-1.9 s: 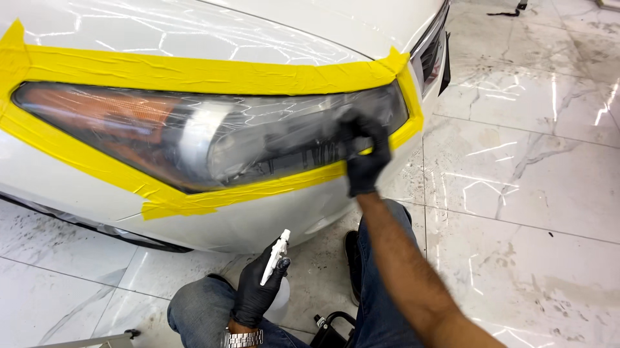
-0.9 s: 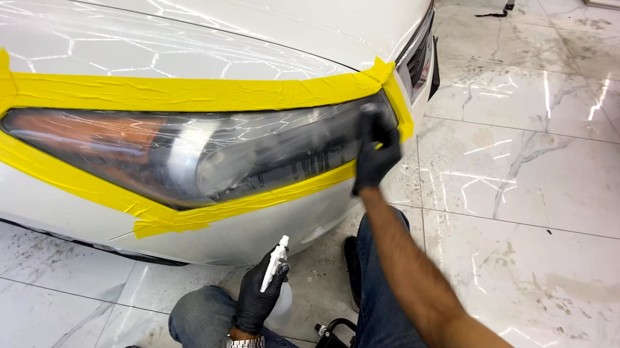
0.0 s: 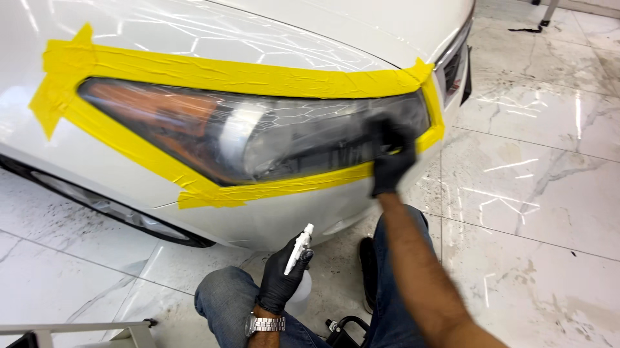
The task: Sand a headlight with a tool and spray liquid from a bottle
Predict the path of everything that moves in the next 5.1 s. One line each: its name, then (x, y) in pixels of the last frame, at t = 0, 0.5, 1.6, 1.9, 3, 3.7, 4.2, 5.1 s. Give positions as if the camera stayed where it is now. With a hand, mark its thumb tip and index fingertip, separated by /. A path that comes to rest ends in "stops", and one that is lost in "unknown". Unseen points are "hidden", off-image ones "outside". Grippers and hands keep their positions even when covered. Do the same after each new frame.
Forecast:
small black sanding block: (376, 119) (336, 128) (293, 157) (280, 156) (257, 152) (277, 133) (308, 152) (343, 119)
right hand: (374, 126)/(386, 126) (332, 135)/(345, 132) (295, 157)/(303, 158) (284, 166)/(287, 164) (258, 164)/(263, 160) (278, 141)/(285, 134) (308, 160)/(317, 155) (343, 124)/(357, 125)

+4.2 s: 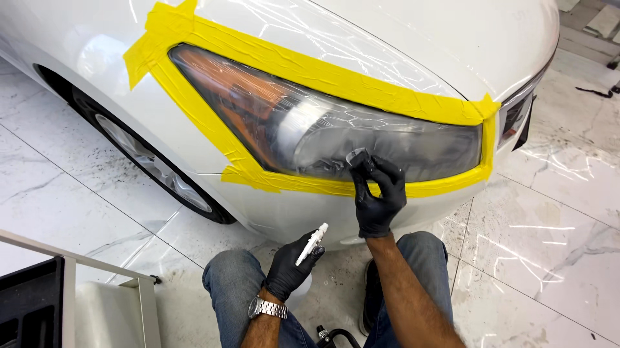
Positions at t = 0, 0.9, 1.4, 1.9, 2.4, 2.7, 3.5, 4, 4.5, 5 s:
small black sanding block: (357, 159) (400, 135) (412, 155) (471, 131) (454, 156) (460, 153) (414, 152) (360, 145) (360, 148) (455, 150)
white spray bottle: (303, 271) (305, 272) (309, 271) (317, 269) (315, 270) (315, 270) (311, 275) stops
left hand: (322, 248)/(323, 226) (323, 254)/(322, 234) (328, 249)/(329, 231) (334, 253)/(336, 232) (331, 252)/(333, 234) stops
right hand: (355, 166)/(367, 163) (399, 140)/(414, 144) (407, 164)/(421, 163) (471, 131)/(471, 138) (444, 162)/(461, 161) (451, 159)/(463, 160) (407, 153)/(418, 152) (354, 150)/(363, 145) (356, 152)/(367, 151) (444, 154)/(458, 157)

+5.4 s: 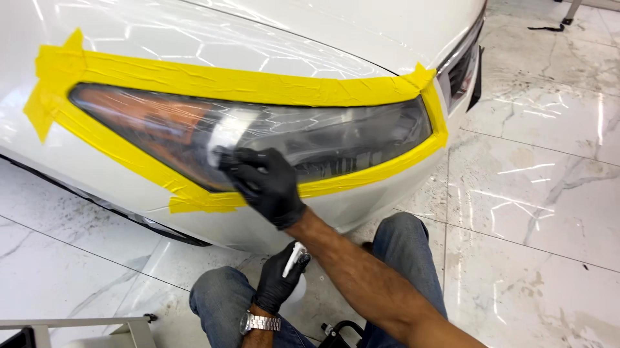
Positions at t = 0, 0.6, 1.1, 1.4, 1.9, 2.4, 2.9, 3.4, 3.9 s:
small black sanding block: (222, 157) (246, 133) (266, 112) (305, 113) (225, 117) (372, 107) (267, 115) (255, 110) (255, 110)
left hand: (306, 256)/(305, 246) (306, 255)/(304, 234) (307, 258)/(306, 236) (308, 256)/(308, 234) (309, 255)/(308, 233) (313, 257)/(313, 233) (310, 256)/(310, 233) (304, 255)/(304, 231) (317, 258)/(311, 240)
right hand: (231, 167)/(230, 161) (251, 145)/(248, 126) (263, 124)/(264, 109) (304, 125)/(307, 107) (230, 128)/(228, 111) (375, 115)/(383, 101) (267, 127)/(266, 109) (257, 131)/(250, 83) (313, 278)/(311, 249)

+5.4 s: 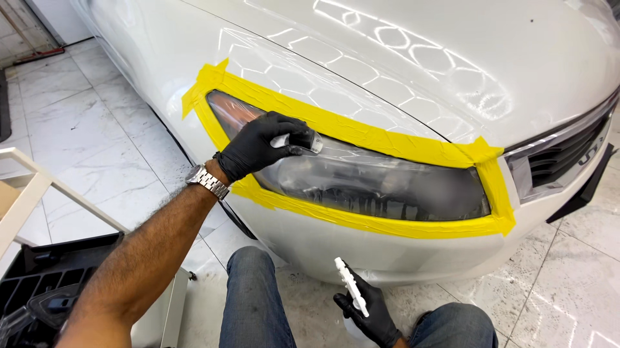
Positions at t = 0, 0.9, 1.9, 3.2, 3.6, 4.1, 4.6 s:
small black sanding block: (308, 141) (309, 139) (351, 153) (278, 147) (276, 141) (348, 158) (305, 134)
white spray bottle: (355, 309) (348, 311) (347, 316) (346, 320) (342, 316) (347, 314) (340, 325)
left hand: (305, 151)/(309, 131) (303, 145)/(305, 128) (350, 164)/(356, 145) (266, 152)/(264, 142) (266, 147)/(266, 138) (345, 162)/(342, 154) (313, 138)/(306, 131)
right hand: (336, 297)/(342, 263) (327, 295)/(327, 264) (330, 295)/(329, 274) (336, 293)/(331, 285) (331, 292)/(326, 283) (334, 291)/(328, 285) (327, 302)/(321, 295)

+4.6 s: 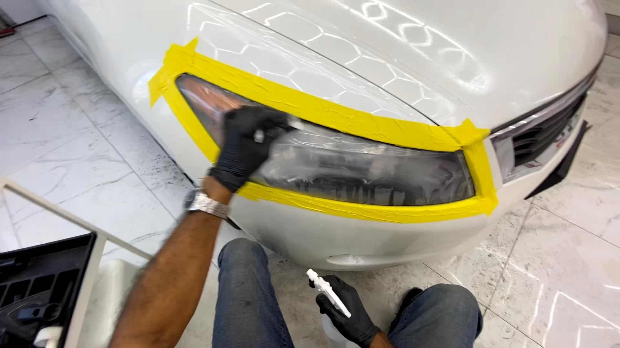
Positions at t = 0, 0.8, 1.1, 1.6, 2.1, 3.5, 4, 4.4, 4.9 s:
small black sanding block: (288, 123) (311, 132) (290, 121) (327, 136) (340, 137) (325, 132) (317, 133) (275, 121) (278, 121)
white spray bottle: (332, 315) (335, 309) (340, 305) (341, 306) (341, 308) (340, 308) (361, 275) (347, 235) (417, 279)
left hand: (297, 127)/(289, 121) (300, 129)/(312, 136) (299, 122)/(294, 117) (322, 135)/(334, 140) (333, 139)/(344, 142) (317, 132)/(328, 135) (314, 137)/(316, 130) (275, 123)/(268, 115) (278, 122)/(270, 115)
right hand: (318, 294)/(311, 287) (323, 288)/(317, 282) (328, 285)/(322, 276) (332, 285)/(324, 276) (332, 284)/(323, 275) (328, 284)/(321, 277) (395, 239)/(352, 229) (332, 179)/(324, 151) (463, 188)/(428, 190)

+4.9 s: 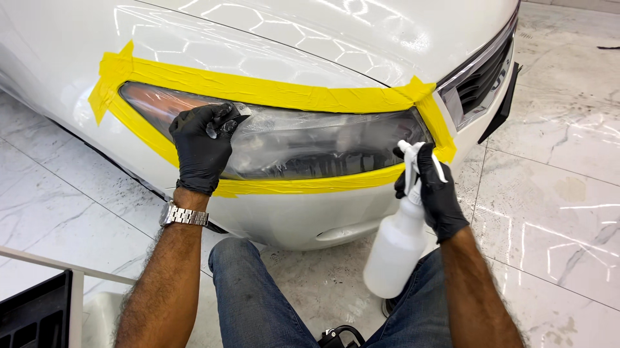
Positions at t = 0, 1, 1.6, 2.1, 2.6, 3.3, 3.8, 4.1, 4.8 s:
small black sanding block: (237, 114) (271, 118) (256, 120) (285, 125) (301, 134) (234, 120) (288, 120) (340, 122) (388, 129)
white spray bottle: (400, 232) (362, 252) (358, 262) (351, 262) (347, 266) (344, 264) (342, 267) (344, 267) (347, 268)
left hand: (238, 115)/(228, 110) (273, 119)/(271, 113) (268, 121)/(257, 119) (291, 129)/(288, 124) (287, 139)/(294, 133) (244, 116)/(238, 115) (292, 123)/(293, 119) (341, 126)/(340, 125) (381, 132)/(391, 130)
right hand: (422, 140)/(393, 150) (376, 196)/(354, 216) (351, 233)/(327, 220) (347, 235)/(323, 219) (341, 239)/(318, 224) (341, 240)/(319, 220) (338, 243)/(317, 220) (335, 244)/(315, 223) (339, 241)/(322, 221)

